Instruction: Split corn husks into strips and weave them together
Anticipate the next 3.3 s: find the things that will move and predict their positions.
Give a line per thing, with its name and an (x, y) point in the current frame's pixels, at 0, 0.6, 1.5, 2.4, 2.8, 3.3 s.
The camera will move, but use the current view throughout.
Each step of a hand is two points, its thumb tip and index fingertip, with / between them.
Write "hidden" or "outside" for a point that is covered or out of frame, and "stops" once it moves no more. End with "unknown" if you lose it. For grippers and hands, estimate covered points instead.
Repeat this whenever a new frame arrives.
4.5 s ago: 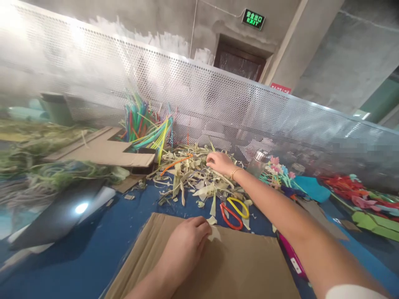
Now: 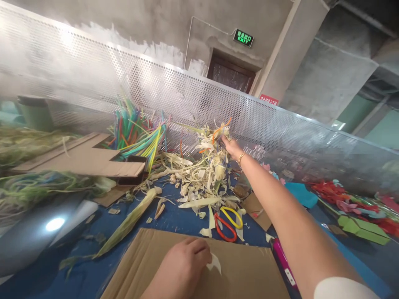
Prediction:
small pale corn husk piece: (215, 263) (215, 264) (215, 264) (214, 264) (215, 259) (209, 242)
tangled bunch of corn husk scraps: (212, 151) (204, 175) (199, 177) stops
left hand: (206, 255)/(209, 269) (205, 257)/(208, 269) (206, 256)/(208, 271) (205, 261)/(207, 270) (208, 257)/(208, 269) (208, 256)/(206, 258)
right hand: (221, 135)/(218, 139) (214, 168)/(217, 161) (221, 152)/(222, 151) (188, 182)/(181, 180) (185, 170)/(180, 169) (218, 212)/(203, 219)

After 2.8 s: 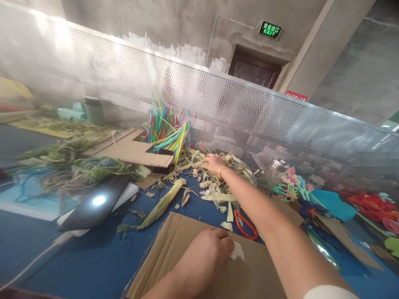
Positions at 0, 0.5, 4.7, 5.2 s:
small pale corn husk piece: (238, 251) (232, 234) (231, 250) (223, 223)
left hand: (231, 247)/(231, 258) (231, 246)/(230, 247) unknown
right hand: (207, 165)/(202, 164) (242, 207)/(226, 212) (231, 249)/(228, 253) (223, 226)/(221, 222)

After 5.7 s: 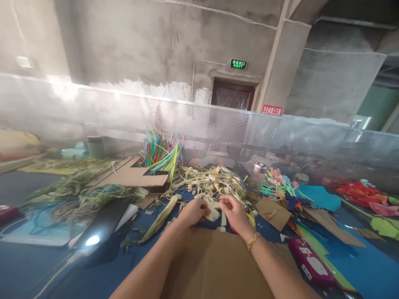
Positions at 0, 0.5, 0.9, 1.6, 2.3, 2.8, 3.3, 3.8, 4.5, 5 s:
small pale corn husk piece: (213, 210) (220, 227) (223, 225) (227, 236) (226, 234) (227, 235) (229, 236) (230, 238) stops
tangled bunch of corn husk scraps: (212, 182) (212, 182) (214, 179) (206, 193) (209, 189) (209, 189) (210, 185) (208, 181) (203, 173) (199, 177)
left hand: (210, 211)/(206, 214) (213, 224)/(215, 226) (215, 222)/(217, 223) (222, 231)/(222, 234) (220, 231)/(220, 232) (221, 232)/(220, 232) (225, 234)/(223, 233) (224, 236)/(223, 235) (224, 233)/(223, 237) (224, 234)/(225, 238)
right hand: (220, 204)/(219, 200) (195, 185)/(196, 172) (205, 162)/(207, 161) (215, 198)/(208, 195) (199, 171)/(200, 170) (204, 176)/(203, 172) (205, 175)/(198, 174) (225, 191)/(217, 172) (209, 163)/(209, 150) (213, 182)/(215, 171)

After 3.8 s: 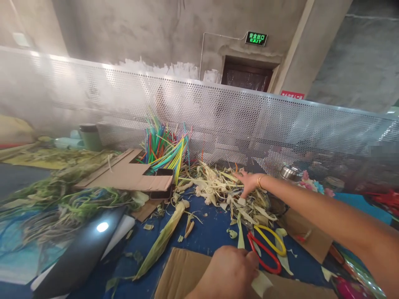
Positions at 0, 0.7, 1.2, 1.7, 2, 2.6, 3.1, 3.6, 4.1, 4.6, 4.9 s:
tangled bunch of corn husk scraps: (221, 186) (216, 176) (211, 180) (206, 176) (211, 181) (216, 179) (215, 184) (217, 182) (214, 189) stops
thin stiff yellow-green husk strip: hidden hidden hidden hidden hidden (217, 177) (217, 177) (224, 181) (224, 194) (220, 198) (220, 198)
left hand: (252, 278)/(250, 275) (252, 275)/(251, 281) (253, 277)/(254, 282) (253, 273)/(253, 281) stops
right hand: (243, 200)/(233, 174) (224, 164)/(223, 147) (228, 188)/(229, 174) (223, 180)/(214, 173) (241, 179)/(231, 176) (237, 175)/(233, 162) (222, 174)/(222, 174) (244, 169)/(238, 168) (240, 169)/(235, 171) (207, 185)/(210, 181) (216, 164)/(214, 165)

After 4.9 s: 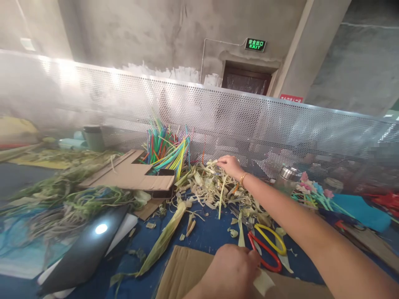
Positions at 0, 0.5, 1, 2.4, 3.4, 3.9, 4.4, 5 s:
small pale corn husk piece: (263, 282) (265, 284) (266, 289) (233, 222) (248, 232) (330, 233) (344, 231) hidden
tangled bunch of corn husk scraps: (212, 184) (212, 184) (212, 184) (212, 184) (212, 184) (212, 184) (212, 184) (230, 188)
large rectangular cardboard sheet: (243, 291) (243, 291) (243, 291) (243, 291) (243, 291) outside outside outside
thin stiff yellow-green husk strip: (222, 196) (226, 191) hidden (231, 181) stops
left hand: (255, 274)/(253, 274) (257, 274)/(253, 277) (258, 279)/(255, 280) (229, 224)/(229, 232) (246, 240)/(247, 241) (260, 278)/(236, 259) unknown
right hand: (216, 164)/(215, 165) (234, 147)/(233, 150) (214, 205)/(210, 200) (237, 227)/(236, 228) (254, 231)/(252, 232) (338, 234)/(332, 239) (353, 233)/(345, 232) (239, 218)/(229, 211)

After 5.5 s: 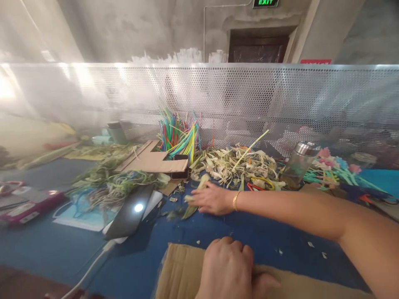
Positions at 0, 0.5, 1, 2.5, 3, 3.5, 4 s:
small pale corn husk piece: hidden hidden hidden hidden (231, 190) (230, 191) (233, 202)
large rectangular cardboard sheet: (252, 287) (246, 278) (259, 286) (252, 257) stops
long green corn husk: (197, 196) (223, 173) stops
left hand: (278, 284)/(246, 269) (272, 271)/(242, 260) (265, 263)/(243, 261) (267, 211)/(263, 214) (237, 190)/(233, 193) (231, 190)/(228, 197) (233, 196)/(233, 202)
right hand: (200, 211)/(189, 206) (174, 221)/(162, 213) (221, 204)/(209, 196) unknown

